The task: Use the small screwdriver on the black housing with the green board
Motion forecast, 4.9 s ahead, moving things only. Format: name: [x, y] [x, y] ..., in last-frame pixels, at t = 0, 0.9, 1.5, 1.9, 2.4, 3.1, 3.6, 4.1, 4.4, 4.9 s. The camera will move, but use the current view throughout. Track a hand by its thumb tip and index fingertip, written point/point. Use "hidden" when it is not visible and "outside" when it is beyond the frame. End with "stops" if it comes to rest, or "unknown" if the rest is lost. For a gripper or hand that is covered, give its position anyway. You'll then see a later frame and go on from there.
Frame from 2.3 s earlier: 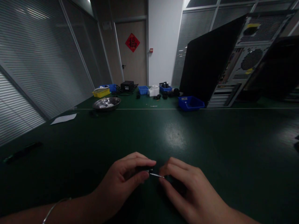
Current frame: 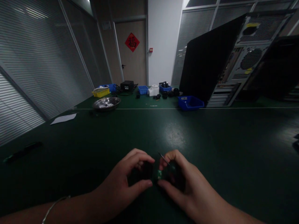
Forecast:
small green-handled screwdriver: [171, 167] [170, 191] [170, 192] [164, 175] [164, 174] [166, 176] [166, 176] [166, 175] stops
small black housing: [147, 171] [150, 183] [149, 174] [147, 174] [144, 171] [144, 165] [144, 161] [144, 159] [145, 163] [142, 164]
small green circuit board: [159, 175] [155, 185] [151, 176] [149, 174] [146, 172] hidden hidden hidden hidden hidden
left hand: [151, 185]/[157, 167] [159, 207]/[157, 183] [155, 181]/[158, 171] [151, 177]/[157, 169] [151, 176]/[158, 159] [147, 166]/[152, 165] [146, 162]/[144, 151] [146, 164]/[148, 153] [149, 170]/[152, 152] [146, 165]/[152, 160]
right hand: [164, 183]/[162, 172] [163, 196]/[162, 192] [165, 188]/[160, 182] [161, 177]/[158, 174] [161, 176]/[153, 173] [163, 179]/[154, 178] [161, 177]/[152, 176] [163, 177]/[153, 174] [163, 174]/[153, 173] [163, 174]/[154, 174]

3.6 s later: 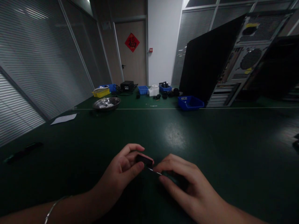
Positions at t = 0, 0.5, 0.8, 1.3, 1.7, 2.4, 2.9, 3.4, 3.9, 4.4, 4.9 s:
small green-handled screwdriver: [166, 176] [166, 175] [166, 175] [167, 174] [166, 176] [168, 171] [167, 173] [168, 189] [169, 208] [173, 162] [171, 167]
small black housing: [144, 161] [144, 159] [145, 163] [142, 164] [143, 165] [139, 179] [144, 179] [144, 181] [144, 170] [147, 163] [148, 168]
left hand: [146, 162]/[144, 151] [147, 164]/[148, 153] [149, 170]/[152, 152] [147, 165]/[152, 160] [149, 168]/[154, 165] [153, 183]/[153, 183] [156, 187]/[157, 174] [148, 189]/[155, 180] [150, 175]/[155, 169] [148, 160]/[154, 160] [150, 164]/[155, 160]
right hand: [161, 177]/[152, 176] [163, 177]/[153, 174] [163, 174]/[153, 173] [163, 174]/[154, 174] [157, 182]/[152, 173] [164, 171]/[156, 172] [161, 174]/[154, 172] outside [160, 217]/[156, 215] [158, 163]/[160, 166] [159, 170]/[158, 168]

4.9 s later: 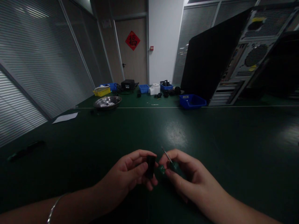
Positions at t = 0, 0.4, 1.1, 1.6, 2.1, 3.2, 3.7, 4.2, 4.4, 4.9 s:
small green-handled screwdriver: [174, 166] [175, 168] [173, 171] [173, 179] [171, 179] [169, 185] [170, 178] [170, 174] stops
small black housing: [150, 167] [151, 168] [150, 172] [151, 176] [152, 176] [152, 181] [152, 176] [152, 176] [153, 177] [154, 178]
small green circuit board: [161, 169] [163, 172] [159, 175] [156, 180] hidden hidden [155, 181] [155, 179] [155, 179] [156, 181]
left hand: [152, 163]/[157, 159] [153, 165]/[157, 159] [156, 182]/[159, 170] [155, 187]/[160, 177] [156, 183]/[162, 178] [158, 190]/[155, 179] [158, 182]/[152, 175] [158, 179]/[156, 174] [159, 183]/[159, 175] [157, 185]/[160, 178]
right hand: [162, 170]/[160, 167] [166, 171]/[161, 173] [166, 175]/[165, 171] [165, 182]/[160, 175] [167, 182]/[162, 175] [164, 194]/[155, 171] [158, 184]/[154, 166] [157, 184]/[154, 170] [157, 184]/[154, 171] [156, 186]/[154, 172]

